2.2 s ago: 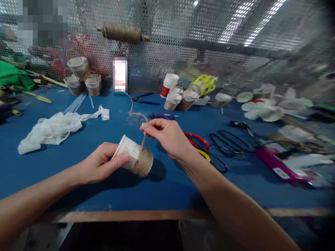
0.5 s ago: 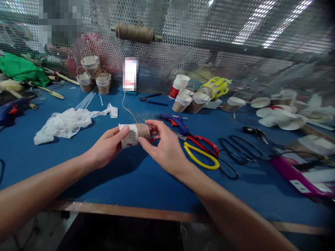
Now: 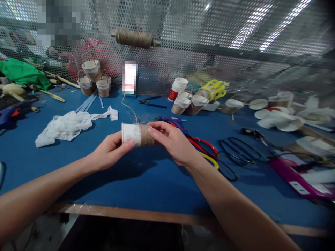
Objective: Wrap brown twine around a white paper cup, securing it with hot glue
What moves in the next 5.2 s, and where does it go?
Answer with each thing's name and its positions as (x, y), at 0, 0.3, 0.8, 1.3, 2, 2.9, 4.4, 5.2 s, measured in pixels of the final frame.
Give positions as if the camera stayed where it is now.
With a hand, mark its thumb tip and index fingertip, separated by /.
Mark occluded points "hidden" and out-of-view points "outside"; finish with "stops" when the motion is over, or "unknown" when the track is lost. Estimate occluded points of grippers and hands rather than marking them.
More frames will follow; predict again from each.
white paper cup partly wrapped in twine: (138, 135) (135, 139) (141, 152) (141, 153) (140, 152) (138, 152) (138, 145) (135, 139)
blue hot glue gun: (174, 122) (174, 122) (174, 122) (174, 122) (174, 122) (174, 122) (171, 120) (186, 136)
strand of brown twine: (129, 109) (127, 110) (132, 123) (129, 123) (131, 124) (132, 124) (129, 108) (129, 108)
left hand: (136, 141)/(142, 137) (137, 143)/(141, 137) (142, 166)/(137, 165) (142, 166)/(140, 165) (142, 164)/(140, 163) (139, 158)/(135, 159) (135, 147)/(144, 149) (132, 148)/(139, 148)
right hand: (148, 129)/(146, 127) (145, 140)/(144, 130) (141, 140)/(141, 139) (142, 141)/(144, 141) (141, 139)/(145, 141) (140, 139)/(143, 142) (172, 120)/(172, 119) (172, 149)/(183, 157)

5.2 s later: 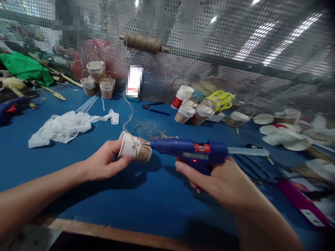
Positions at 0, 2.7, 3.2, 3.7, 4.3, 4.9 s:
blue hot glue gun: (193, 152) hidden hidden (193, 158) (189, 155) (186, 153)
left hand: (131, 158)/(138, 158) (131, 158)/(139, 161) (133, 154)/(142, 150) (131, 157)/(140, 157) (131, 160)/(139, 162) (130, 160)/(138, 162)

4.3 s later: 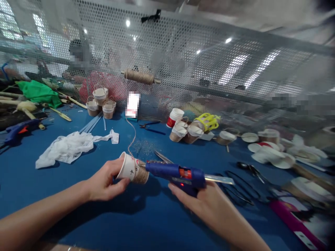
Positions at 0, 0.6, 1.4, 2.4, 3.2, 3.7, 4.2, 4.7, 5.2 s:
white paper cup partly wrapped in twine: (133, 170) (133, 170) (132, 169) (132, 165) (134, 170) (134, 172) (137, 184) (138, 187) (138, 187)
blue hot glue gun: (179, 175) (177, 174) (180, 175) (175, 182) (173, 146) (168, 156) stops
strand of brown twine: (135, 136) (135, 136) (135, 136) (135, 136) (135, 136) (135, 136) (143, 145) (149, 143) (144, 146)
left hand: (129, 180)/(137, 182) (128, 179)/(135, 182) (127, 178)/(132, 183) (130, 173)/(137, 172) (128, 178)/(129, 182) (129, 180)/(131, 184) (132, 193)/(128, 197) (135, 190)/(137, 191) (134, 193)/(131, 198)
right hand: (171, 182)/(176, 192) (168, 181)/(166, 183) (169, 184)/(178, 198) (169, 193)/(167, 188) (173, 147)/(173, 156) (157, 146)/(156, 153) (146, 156)/(148, 160) (151, 156)/(153, 157) (144, 160)/(147, 162)

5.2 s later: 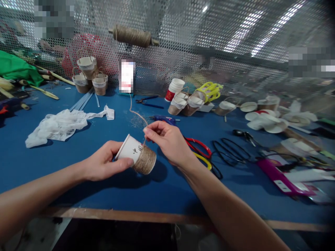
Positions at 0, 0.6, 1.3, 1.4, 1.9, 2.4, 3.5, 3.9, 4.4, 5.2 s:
white paper cup partly wrapped in twine: (137, 155) (137, 154) (135, 147) (130, 139) (130, 135) (130, 134) (131, 141) (130, 149) (131, 147) (129, 137)
blue hot glue gun: (166, 120) (166, 120) (166, 120) (166, 120) (166, 120) (166, 120) (166, 120) (166, 120) (168, 121) (176, 131)
strand of brown twine: (141, 116) (144, 115) (128, 118) (128, 112) (127, 110) (127, 111) (123, 112) (123, 115) (122, 108) (120, 101)
left hand: (133, 161)/(131, 166) (133, 160)/(131, 166) (133, 149)/(136, 147) (129, 137)/(134, 133) (129, 139)/(134, 130) (131, 141)/(135, 133) (133, 145)/(135, 140) (134, 143)/(128, 156) (131, 141)/(128, 154) (127, 139)/(126, 148)
right hand: (143, 130)/(146, 132) (146, 127)/(148, 130) (140, 130)/(140, 135) (145, 124)/(143, 128) (136, 141)/(140, 124) (137, 142)/(140, 125) (138, 138)/(137, 128) (136, 140)/(128, 140) (170, 123)/(172, 122) (163, 145)/(164, 145)

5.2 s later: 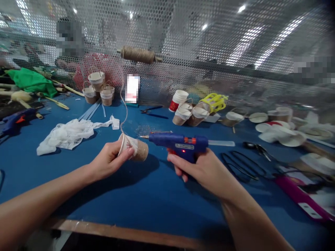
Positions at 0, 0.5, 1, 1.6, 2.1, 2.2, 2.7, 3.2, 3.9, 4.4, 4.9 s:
blue hot glue gun: (181, 144) (178, 150) (177, 153) (176, 157) (174, 158) (174, 158) (180, 155) (180, 155) (178, 153) (181, 122) (169, 128)
right hand: (167, 157)/(168, 157) (164, 160)/(183, 176) (165, 162)/(167, 167) (166, 165)/(168, 167) (167, 167)/(170, 173) (167, 166)/(167, 170) (169, 163)/(171, 168) (169, 164)/(170, 168) (169, 161)/(170, 165) (178, 125)/(178, 131) (168, 126)/(169, 125)

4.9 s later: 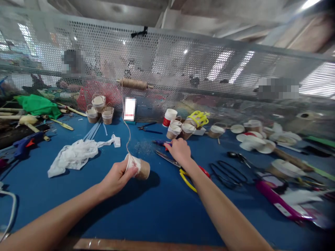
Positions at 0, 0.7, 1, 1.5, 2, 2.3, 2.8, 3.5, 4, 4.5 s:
white paper cup partly wrapped in twine: (137, 167) (140, 176) (142, 179) (142, 179) (142, 179) (142, 179) (141, 177) (136, 163) (134, 168) (137, 170)
blue hot glue gun: (164, 144) (168, 150) (168, 150) (168, 150) (168, 150) (168, 150) (168, 150) (168, 150) (167, 146) (167, 144)
strand of brown twine: (129, 136) (150, 145) (150, 146) (150, 147) (146, 149) (145, 150) (142, 149) (131, 142) stops
left hand: (136, 167)/(135, 174) (139, 170)/(139, 179) (140, 172)/(140, 182) (139, 174)/(141, 182) (138, 175)/(137, 188) (138, 175)/(137, 187) (139, 169)/(140, 179) (136, 162)/(142, 162) (140, 168)/(142, 165) (138, 178)/(142, 170)
right hand: (162, 143)/(163, 141) (147, 155)/(145, 157) (147, 155)/(148, 159) (147, 156)/(149, 162) (143, 159)/(146, 166) (142, 161)/(144, 167) (143, 157)/(145, 163) (141, 168)/(144, 154) (155, 147)/(156, 146) (166, 142)/(167, 140)

